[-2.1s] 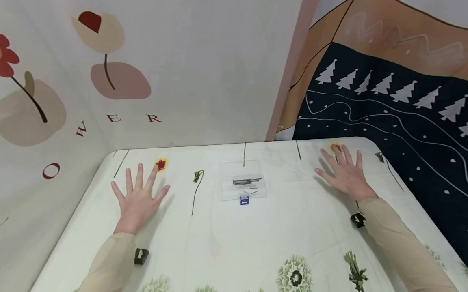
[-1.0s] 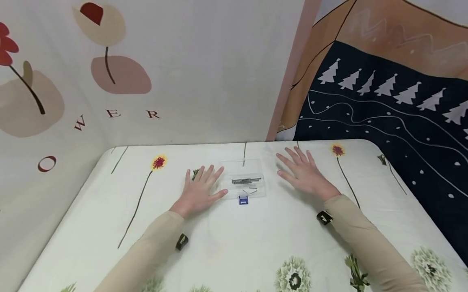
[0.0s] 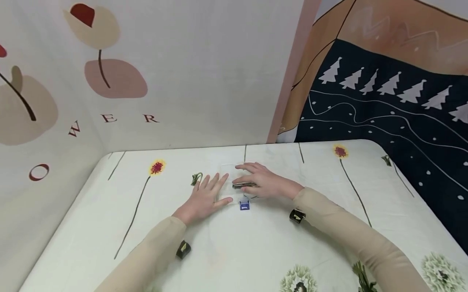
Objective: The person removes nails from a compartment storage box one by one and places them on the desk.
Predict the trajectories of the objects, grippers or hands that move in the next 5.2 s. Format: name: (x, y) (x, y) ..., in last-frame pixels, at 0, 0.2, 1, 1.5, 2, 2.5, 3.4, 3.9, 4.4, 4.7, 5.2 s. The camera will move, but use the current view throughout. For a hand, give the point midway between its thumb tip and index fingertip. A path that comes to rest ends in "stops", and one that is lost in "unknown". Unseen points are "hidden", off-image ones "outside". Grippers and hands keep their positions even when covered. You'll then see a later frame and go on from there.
right hand: (231, 187) (231, 187) (233, 192) (233, 190) (234, 185) (237, 177) (246, 177) (258, 173) (270, 171) (276, 169) (284, 169)

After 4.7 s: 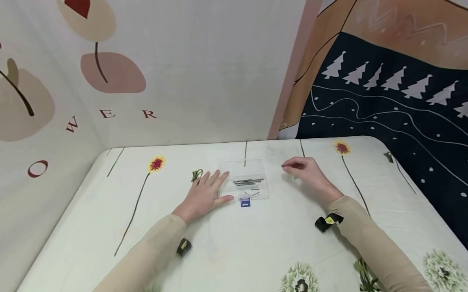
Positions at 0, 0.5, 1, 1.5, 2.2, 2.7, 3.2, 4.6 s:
right hand: (277, 166) (285, 166) (290, 164) (290, 163) (286, 163) (277, 166) (266, 171) (245, 185)

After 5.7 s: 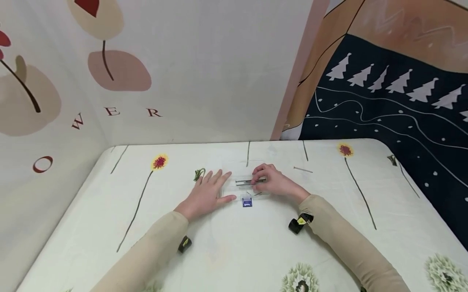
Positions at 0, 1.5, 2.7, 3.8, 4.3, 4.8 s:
long metal nail: hidden (262, 178) (289, 176) (309, 172) stops
right hand: (247, 188) (260, 178) (287, 176) (306, 172) stops

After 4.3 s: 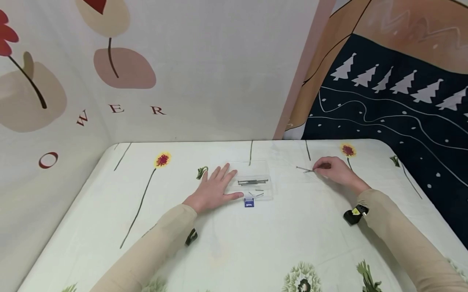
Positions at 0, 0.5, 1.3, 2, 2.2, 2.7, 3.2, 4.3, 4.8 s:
right hand: (308, 170) (309, 170) (302, 163) (287, 168) (282, 170) (270, 174) (262, 178) (246, 188) (245, 190)

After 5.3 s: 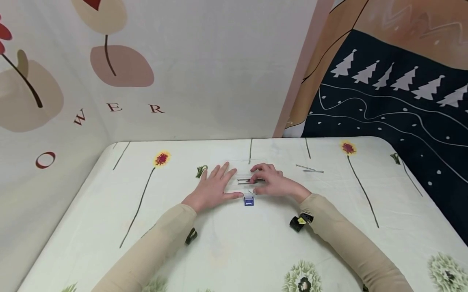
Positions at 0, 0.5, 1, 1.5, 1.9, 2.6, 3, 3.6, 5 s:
long metal nail: hidden hidden hidden hidden hidden hidden hidden (253, 178) (282, 173)
right hand: (247, 189) (245, 188) (243, 188) (242, 186) (240, 187) (239, 186) (239, 185) (245, 179) (275, 174)

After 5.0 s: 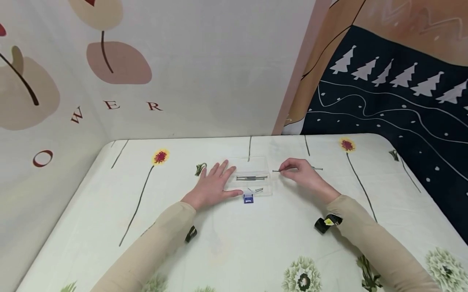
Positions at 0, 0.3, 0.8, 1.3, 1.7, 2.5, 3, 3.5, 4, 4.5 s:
long metal nail: (282, 170) (289, 170) (300, 166) (305, 166) stops
right hand: (275, 172) (282, 171) (294, 166) (299, 166) (299, 167) (294, 160) (282, 163) (270, 168) (261, 172) (255, 179)

